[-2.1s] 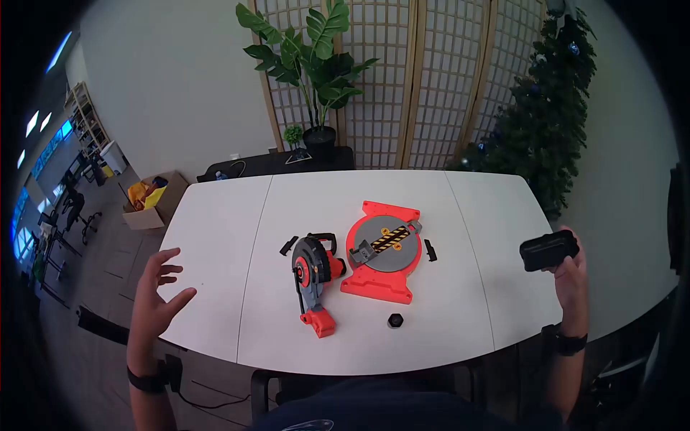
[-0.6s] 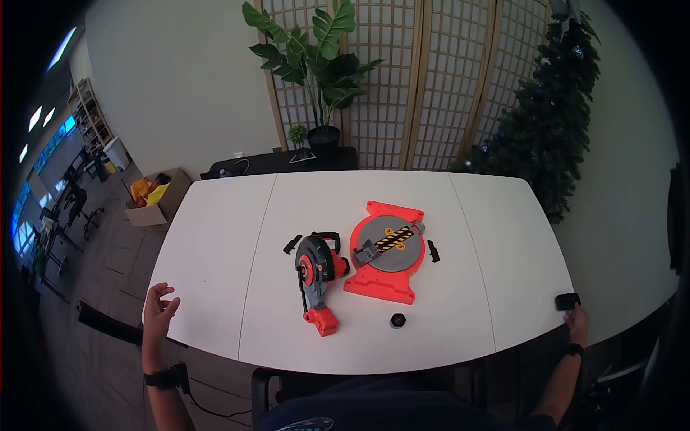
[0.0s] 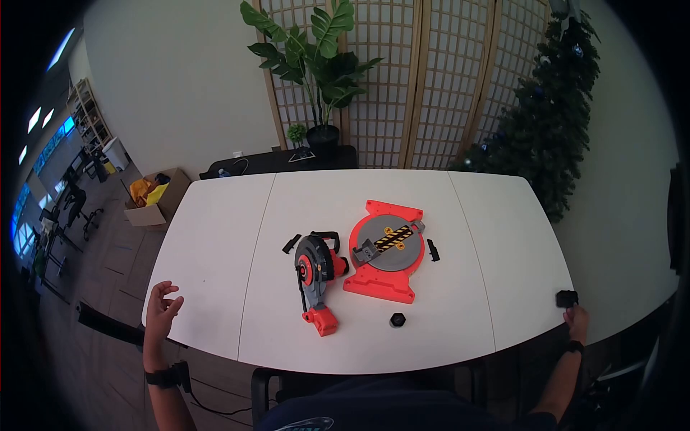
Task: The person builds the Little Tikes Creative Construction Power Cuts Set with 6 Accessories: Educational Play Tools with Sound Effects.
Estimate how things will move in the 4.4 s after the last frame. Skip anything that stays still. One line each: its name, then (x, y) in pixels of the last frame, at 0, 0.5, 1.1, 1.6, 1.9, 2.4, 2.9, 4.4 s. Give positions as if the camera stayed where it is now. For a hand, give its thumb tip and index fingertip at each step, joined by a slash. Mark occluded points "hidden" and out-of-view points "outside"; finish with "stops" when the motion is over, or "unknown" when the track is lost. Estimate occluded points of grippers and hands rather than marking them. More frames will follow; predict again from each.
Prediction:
black and orange toy saw head: (315, 273) (315, 273) (315, 273) (315, 273) (317, 271) (317, 271) (319, 271) (302, 215)
black toy hex bolt: (397, 320) (397, 320) (397, 320) (397, 320) (397, 320) (402, 302) (451, 238) (455, 240)
left hand: (180, 296)/(170, 280) (186, 290)/(176, 271) (275, 280)/(265, 240) (321, 294)/(319, 236) (321, 286)/(317, 234) (320, 283)/(319, 234) (323, 284)/(321, 234) (311, 203)/(278, 183)
right hand: (576, 299)/(574, 303) (580, 276)/(581, 276) (461, 287)/(466, 278) (406, 333)/(397, 311) (402, 329)/(392, 316) (407, 307)/(405, 296) (450, 240)/(453, 226) (399, 292)/(401, 247)

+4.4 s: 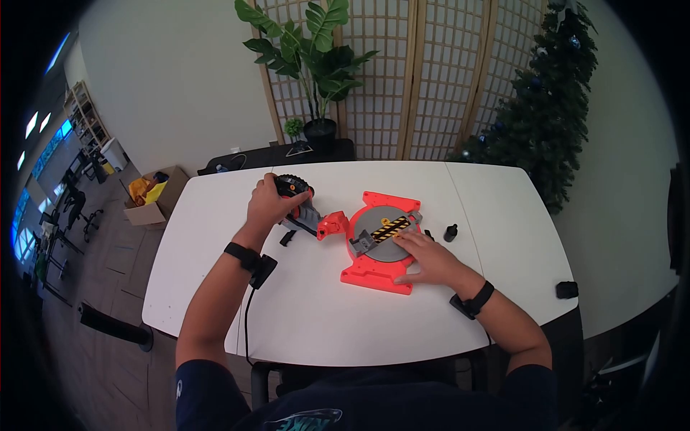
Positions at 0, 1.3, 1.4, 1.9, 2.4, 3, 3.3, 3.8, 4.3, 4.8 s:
orange saw base with gray turntable: (384, 236) (383, 249) (382, 250) (383, 249) (382, 251) (382, 250) (382, 250) (382, 250) (382, 250) (382, 257)
flat black plastic fence piece: (287, 237) (287, 237) (287, 237) (287, 237) (290, 233) (299, 238) (336, 226) (382, 250) (417, 220) (413, 227)
left hand: (307, 194)/(275, 175) (316, 197)/(285, 175) (316, 199)/(284, 175) (293, 231)/(274, 215) (294, 242)/(283, 233) (292, 247)/(287, 243) (331, 229)/(325, 223) (374, 265)/(371, 250) (351, 271)/(345, 237) (347, 267)/(343, 250)
right hand: (396, 281)/(398, 236) (393, 302)/(392, 254) (393, 302)/(392, 254) (401, 298)/(392, 255) (404, 296)/(392, 260) (414, 273)/(412, 261) (398, 276)/(395, 258) (381, 265)/(382, 260) (414, 223)/(412, 219) (407, 232)/(411, 228)

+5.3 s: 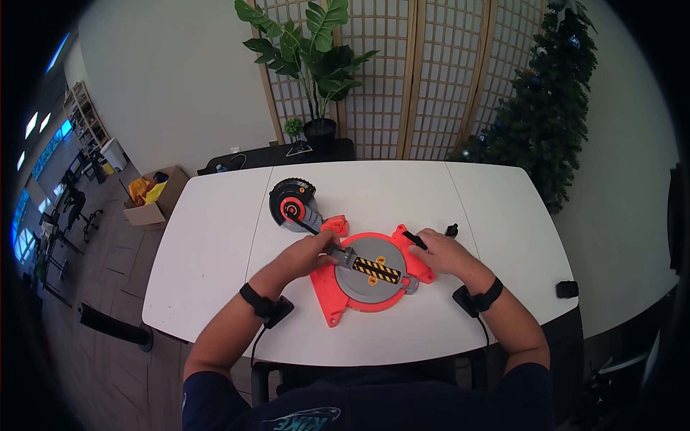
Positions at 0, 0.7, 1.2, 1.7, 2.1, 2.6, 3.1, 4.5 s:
flat black plastic fence piece: (415, 240) (405, 251) (407, 257) (409, 260) (409, 261) (411, 261) (412, 258) (394, 243)
left hand: (335, 260)/(335, 241) (334, 258)/(341, 235) (348, 264)/(335, 244) (341, 246)/(328, 223) (291, 206)/(285, 175) (288, 206)/(273, 187) (276, 210)/(262, 201) (338, 290)/(328, 234)
right hand: (411, 247)/(422, 245) (399, 268)/(400, 238) (420, 295)/(408, 253) (419, 295)/(412, 257) (420, 296)/(415, 261) (418, 295)/(410, 258) (415, 296)/(406, 250) (398, 248)/(407, 246)

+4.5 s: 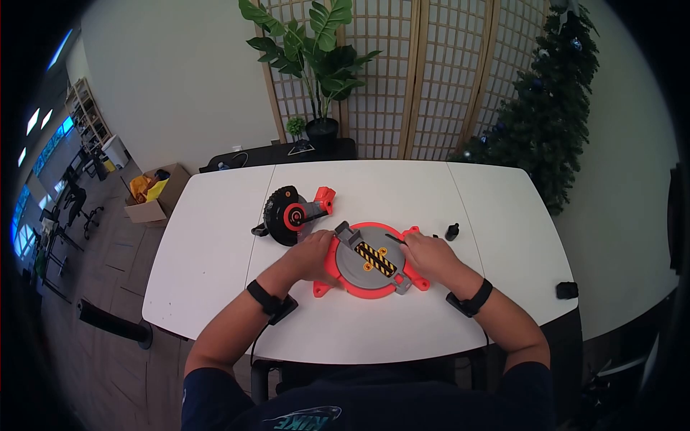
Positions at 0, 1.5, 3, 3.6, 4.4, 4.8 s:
flat black plastic fence piece: (397, 239) (381, 247) (385, 255) stops
right hand: (400, 245)/(409, 244) (387, 251)/(399, 247) (422, 281)/(403, 232) stops

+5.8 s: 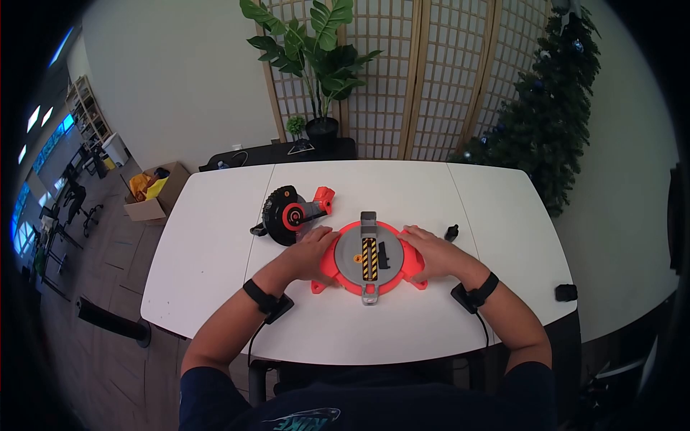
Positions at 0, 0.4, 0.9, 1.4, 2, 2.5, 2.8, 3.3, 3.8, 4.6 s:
flat black plastic fence piece: hidden hidden hidden hidden (437, 242) (436, 244) (435, 246) (429, 248) (426, 238) (387, 248)
right hand: (413, 279)/(401, 233) (401, 276)/(398, 230) (399, 275)/(397, 230) (399, 274)/(398, 230) (393, 272)/(397, 231) (430, 245)/(429, 230) (439, 253)/(435, 240) (437, 252)/(436, 245) (430, 243)/(434, 239) (384, 266)/(388, 248)

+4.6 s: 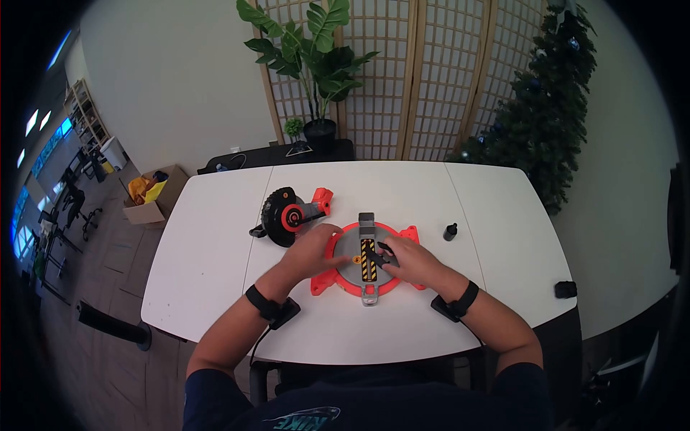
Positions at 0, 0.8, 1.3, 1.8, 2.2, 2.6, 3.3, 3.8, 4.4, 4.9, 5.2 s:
flat black plastic fence piece: (377, 259) (361, 255) (314, 240) (344, 258) (347, 259) (348, 259) (345, 266) stops
flat black plastic fence piece: (386, 248) (385, 245) (405, 234) (398, 237) (394, 237) (388, 232) (400, 239) (398, 244) (397, 250) stops
left hand: (347, 259)/(339, 230) (359, 256)/(354, 251) (316, 237)/(308, 235) (341, 252)/(341, 250) (344, 255)/(342, 251) (344, 256)/(341, 251) (337, 289)/(339, 231) (332, 290)/(341, 237) stops
right hand: (383, 266)/(387, 248) (369, 265)/(378, 251) (402, 235)/(400, 229) (397, 239)/(395, 229) (395, 238)/(393, 232) (398, 232)/(393, 226) (409, 238)/(403, 232) (406, 244)/(404, 238) (408, 247)/(407, 243) stops

